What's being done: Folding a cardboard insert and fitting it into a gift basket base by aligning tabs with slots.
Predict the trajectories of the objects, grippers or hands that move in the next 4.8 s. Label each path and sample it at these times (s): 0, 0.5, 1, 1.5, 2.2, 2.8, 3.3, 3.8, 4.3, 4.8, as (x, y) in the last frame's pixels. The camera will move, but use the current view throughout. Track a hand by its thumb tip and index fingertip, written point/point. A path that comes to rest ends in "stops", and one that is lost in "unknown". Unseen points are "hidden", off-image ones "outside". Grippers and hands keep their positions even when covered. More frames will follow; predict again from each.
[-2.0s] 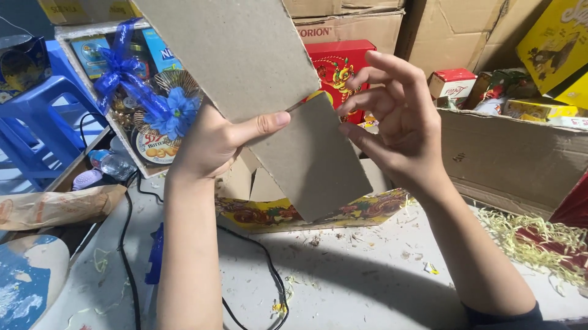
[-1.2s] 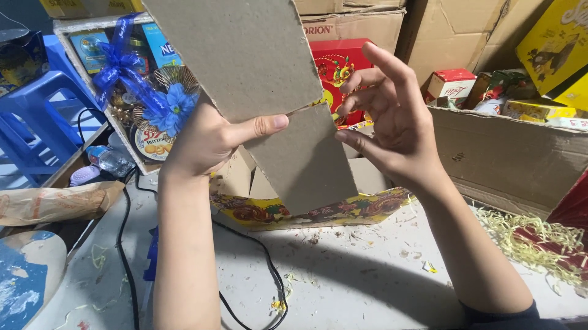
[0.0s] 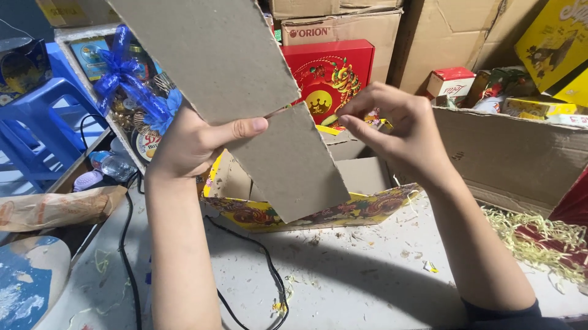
grey slotted cardboard insert: (246, 103) (261, 114) (262, 93) (251, 96) (251, 101) (245, 96) (246, 112) (253, 94) (247, 90) (253, 112)
left hand: (262, 123)/(250, 81) (273, 142)/(273, 108) (277, 112)/(270, 104) (265, 116)/(239, 110) (268, 121)/(258, 113) (263, 115)/(240, 109) (262, 141)/(257, 110) (266, 113)/(263, 102) (260, 110)/(252, 109) (266, 134)/(275, 95)
right hand: (341, 120)/(342, 121) (332, 170)/(335, 168) (360, 103)/(362, 105) (345, 118)/(348, 118) (330, 145)/(337, 146) (337, 138)/(336, 140) (331, 164)/(336, 161) (335, 136)/(343, 135) (348, 127)/(338, 127) (338, 171)/(342, 174)

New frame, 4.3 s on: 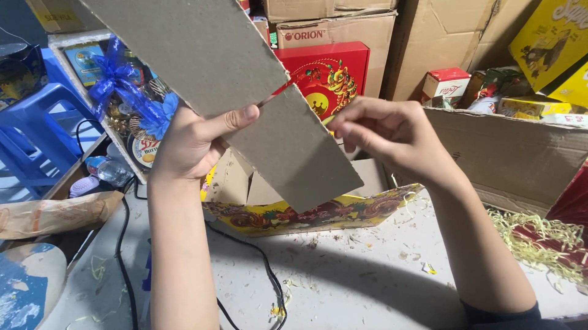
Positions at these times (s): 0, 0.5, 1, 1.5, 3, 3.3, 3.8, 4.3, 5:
grey slotted cardboard insert: (241, 95) (246, 118) (220, 95) (229, 101) (230, 94) (228, 99) (228, 79) (229, 87) (239, 90)
left hand: (254, 115)/(247, 114) (259, 140)/(268, 100) (225, 118)/(219, 91) (240, 119)/(233, 89) (245, 108)/(227, 70) (239, 114)/(229, 77) (245, 88)/(233, 68) (242, 100)/(230, 89) (256, 103)/(205, 118)
right hand: (342, 131)/(332, 131) (332, 176)/(337, 178) (353, 105)/(352, 106) (322, 140)/(318, 138) (325, 141)/(322, 134) (332, 143)/(332, 147) (392, 72)/(387, 75) (334, 130)/(351, 76) (330, 130)/(335, 87)

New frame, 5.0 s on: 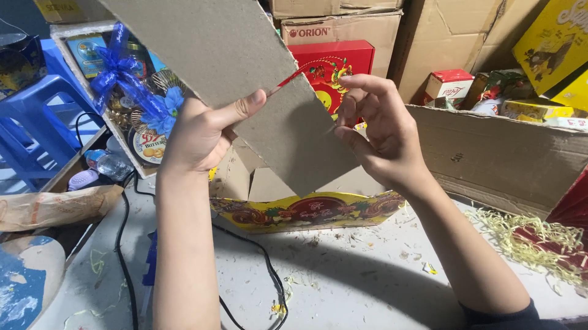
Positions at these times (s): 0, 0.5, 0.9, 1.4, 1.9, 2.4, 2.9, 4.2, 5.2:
grey slotted cardboard insert: (246, 84) (247, 85) (244, 90) (236, 90) (233, 79) (230, 84) (232, 87) (221, 75) (232, 69)
left hand: (263, 98)/(211, 113) (260, 90)/(254, 83) (255, 99)/(252, 96) (246, 104)/(239, 81) (243, 86)/(236, 70) (239, 94)/(232, 74) (239, 102)/(232, 79) (234, 86)/(224, 63) (241, 77)/(237, 61)
right hand: (337, 127)/(344, 84) (367, 98)/(382, 59) (352, 116)/(350, 76) (332, 149)/(331, 143) (372, 99)/(367, 100) (351, 111)/(354, 134) (335, 140)/(335, 140) (336, 124)/(335, 116) (411, 59)/(402, 82)

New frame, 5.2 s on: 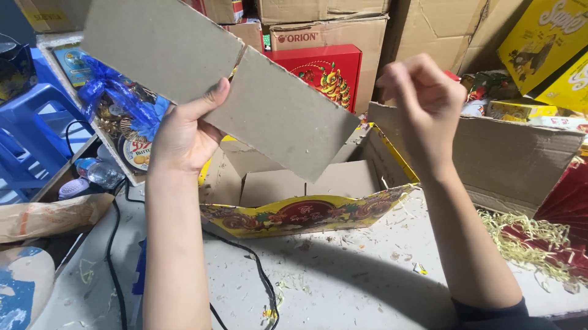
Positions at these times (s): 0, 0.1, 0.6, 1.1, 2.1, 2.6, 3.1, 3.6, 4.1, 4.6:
grey slotted cardboard insert: (215, 77) (215, 77) (217, 91) (194, 82) (202, 82) (201, 73) (196, 77) (200, 80) (209, 70) (194, 72)
left hand: (225, 85)/(221, 69) (225, 86)/(219, 66) (233, 105)/(231, 90) (204, 91)/(201, 68) (216, 89)/(211, 68) (211, 79)/(208, 66) (207, 86)/(202, 73) (211, 88)/(207, 73) (219, 79)/(211, 63) (209, 80)/(200, 66)
right hand: (390, 65)/(382, 87) (362, 88)/(368, 97) (342, 143)/(340, 148) (360, 96)/(350, 116) (325, 143)/(327, 139) (342, 111)/(345, 111) (347, 105)/(345, 104) (324, 139)/(322, 138) (372, 88)/(366, 90) (336, 108)/(335, 111)

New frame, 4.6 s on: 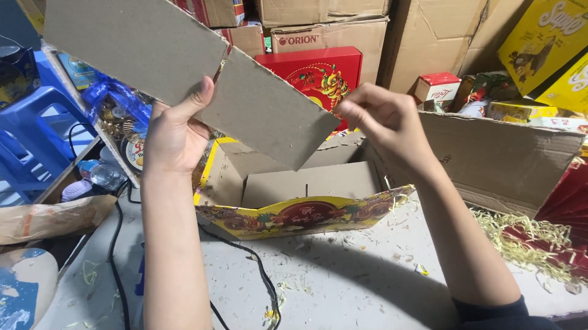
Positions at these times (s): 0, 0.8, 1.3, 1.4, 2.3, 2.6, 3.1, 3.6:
grey slotted cardboard insert: (197, 75) (179, 80) (185, 79) (189, 81) (190, 84) (180, 83) (181, 82) (201, 79)
left hand: (211, 83)/(202, 69) (192, 88)/(185, 67) (195, 86)/(188, 68) (201, 88)/(193, 70) (201, 87)/(200, 70) (193, 89)/(191, 69) (192, 89)/(191, 68) (208, 85)/(209, 75)
right hand: (337, 110)/(336, 113) (343, 113)/(345, 121) (328, 134)/(324, 134) (326, 139)/(326, 137) (329, 162)/(327, 161) (324, 152)/(325, 146) (323, 151)/(328, 146) (362, 99)/(367, 103)

